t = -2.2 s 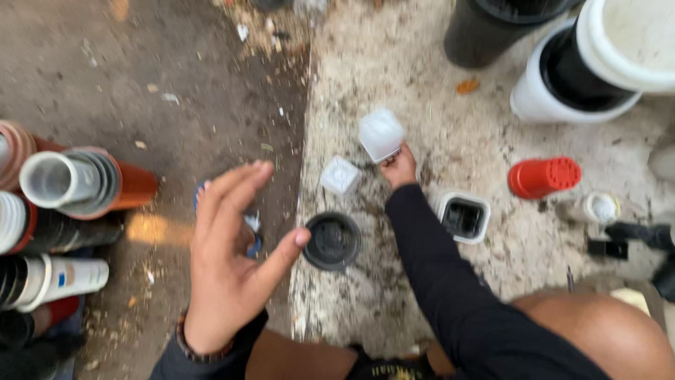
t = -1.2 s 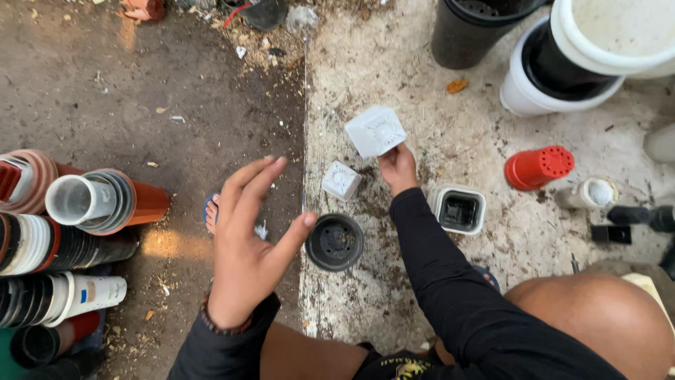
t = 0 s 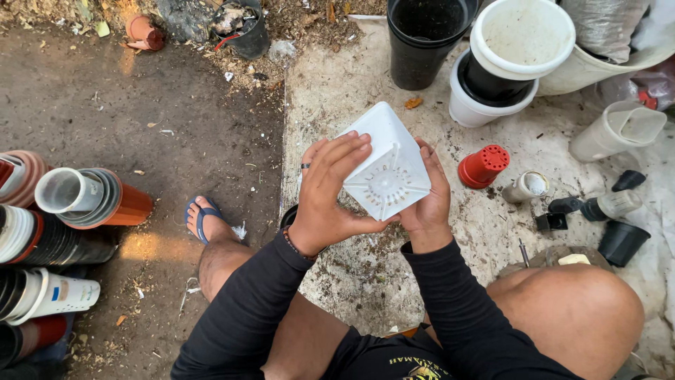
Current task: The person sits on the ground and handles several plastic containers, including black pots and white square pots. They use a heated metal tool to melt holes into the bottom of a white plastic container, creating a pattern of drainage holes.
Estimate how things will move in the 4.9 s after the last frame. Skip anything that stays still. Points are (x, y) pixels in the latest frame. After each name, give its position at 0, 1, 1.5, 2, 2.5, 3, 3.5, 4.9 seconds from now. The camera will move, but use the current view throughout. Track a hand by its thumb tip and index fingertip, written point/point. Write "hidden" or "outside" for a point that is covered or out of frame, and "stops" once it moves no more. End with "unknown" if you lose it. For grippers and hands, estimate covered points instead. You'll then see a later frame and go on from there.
large white square plastic pot: (382, 160) (367, 145) (362, 135) (392, 166) (406, 201) (409, 201) (412, 203) (409, 213)
soldering iron with wooden handle: (524, 256) (519, 264) (516, 268) (537, 269) (578, 271) (537, 259) (537, 256) (524, 245)
left hand: (392, 218)/(368, 149) (372, 187)/(341, 128) (363, 162)/(341, 118) (391, 203)/(378, 142) (399, 237)/(402, 174) (398, 241)/(412, 176) (403, 238)/(418, 177) (403, 246)/(418, 183)
right hand: (428, 151)/(416, 139) outside (534, 282)/(507, 281) (596, 282)/(574, 267) (633, 293)/(633, 270) (582, 278)/(584, 258) (583, 265)/(579, 251) (556, 252)/(552, 237)

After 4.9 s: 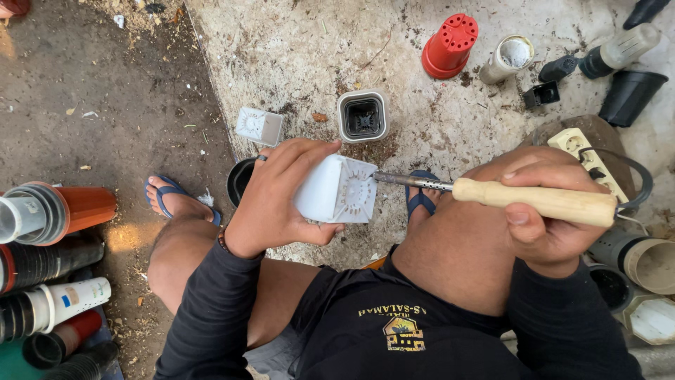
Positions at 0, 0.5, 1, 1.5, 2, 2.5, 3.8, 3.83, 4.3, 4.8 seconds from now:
large white square plastic pot: (333, 189) (330, 193) (339, 198) (341, 186) (338, 164) (338, 159) (333, 144) (333, 144) (327, 147) (334, 156)
soldering iron with wooden handle: (487, 193) (558, 193) (515, 204) (500, 218) (492, 232) (486, 241) (485, 236) (495, 238) (504, 238) (486, 245)
left hand: (336, 229)/(334, 145) (327, 233)/(327, 146) (331, 240)/(340, 154) (338, 230)/(343, 157) (348, 221)/(338, 159) (350, 210)/(335, 157) (360, 202)/(330, 156) (359, 201)/(326, 154) (352, 198)/(302, 147) (354, 206)/(315, 144)
right hand: (519, 213)/(523, 179) (663, 205)/(623, 177) (589, 222)/(581, 183) (564, 256)/(566, 197) (551, 281)/(559, 220) (537, 295)/(550, 237) (541, 286)/(548, 231) (556, 290)/(560, 233) (576, 280)/(573, 229) (533, 279)/(535, 231)

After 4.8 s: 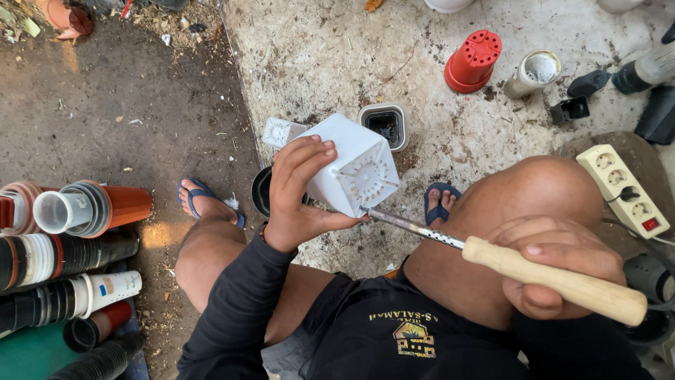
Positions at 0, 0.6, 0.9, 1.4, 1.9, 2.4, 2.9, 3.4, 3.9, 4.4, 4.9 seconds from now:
large white square plastic pot: (349, 166) (356, 192) (361, 195) (363, 198) (357, 187) (353, 186) (349, 182) (349, 179) (351, 179) (345, 179) (343, 182)
soldering iron with wooden handle: (493, 258) (485, 242) (481, 239) (493, 236) (547, 231) (516, 253) (502, 269) (497, 265) (493, 261) (545, 270) (520, 256)
left hand: (367, 214)/(331, 154) (362, 238)/(352, 153) (362, 243)/(359, 155) (364, 244)/(361, 160) (360, 242)/(353, 168) (355, 240)/(344, 164) (361, 237)/(341, 172) (365, 238)/(339, 176) (366, 237)/(341, 176) (360, 235)/(328, 172) (361, 233)/(328, 172)
right hand: (538, 295)/(544, 247) (526, 268)/(525, 222) (513, 257)/(515, 214) (546, 262)/(550, 218) (645, 254)/(614, 213) (578, 287)/(576, 244) (543, 314)/(549, 264) (531, 309)/(539, 261) (515, 299)/(531, 253) (603, 318)/(613, 270) (588, 309)/(581, 247)

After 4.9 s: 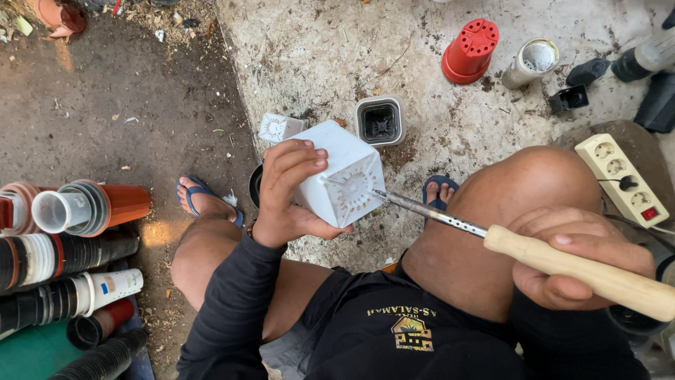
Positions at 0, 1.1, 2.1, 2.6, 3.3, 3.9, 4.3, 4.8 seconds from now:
soldering iron with wooden handle: (515, 246) (499, 245) (513, 244) (507, 242) (493, 233) (515, 229) (507, 228) (500, 227)
right hand: (583, 298)/(577, 236) (559, 303)/(564, 242) (572, 295)/(582, 241) (556, 290)/(573, 238) (519, 272)/(541, 220) (565, 275)/(581, 219) (556, 271)/(569, 218) (538, 265)/(557, 213)

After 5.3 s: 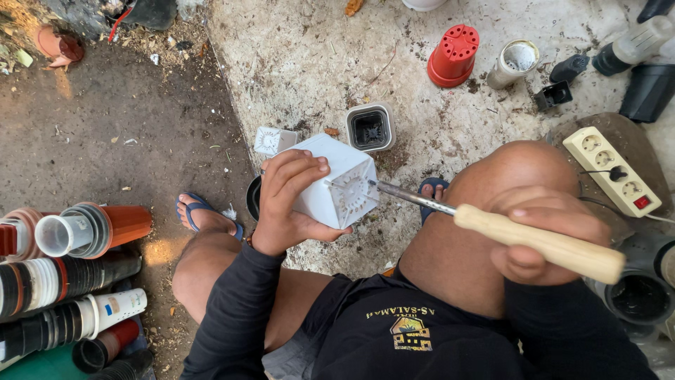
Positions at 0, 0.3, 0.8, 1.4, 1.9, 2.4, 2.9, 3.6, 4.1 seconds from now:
right hand: (522, 259)/(536, 210) (546, 261)/(554, 211) (531, 258)/(546, 207) (517, 254)/(534, 208) (514, 255)/(528, 209) (542, 263)/(552, 211) (536, 262)/(545, 212) (520, 267)/(534, 218) (530, 267)/(537, 216)

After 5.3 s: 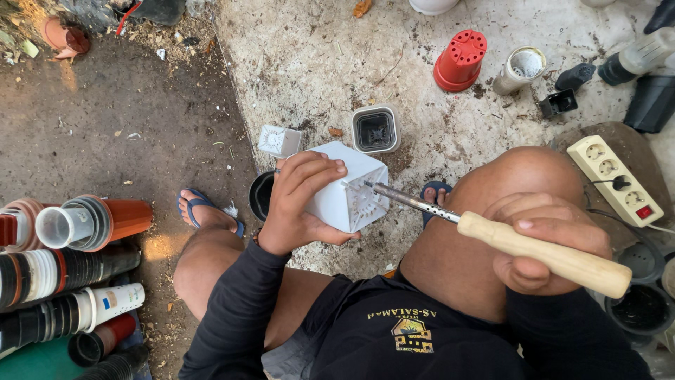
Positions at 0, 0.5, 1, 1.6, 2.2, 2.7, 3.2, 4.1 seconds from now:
soldering iron with wooden handle: (487, 231) (483, 230) (502, 234) (486, 232) (480, 232) (487, 233) (485, 238) (475, 237)
right hand: (531, 274)/(544, 223) (520, 270)/(539, 219) (559, 281)/(561, 225) (534, 273)/(544, 220) (522, 272)/(535, 219) (530, 273)/(540, 220) (537, 279)/(541, 223) (516, 278)/(522, 223)

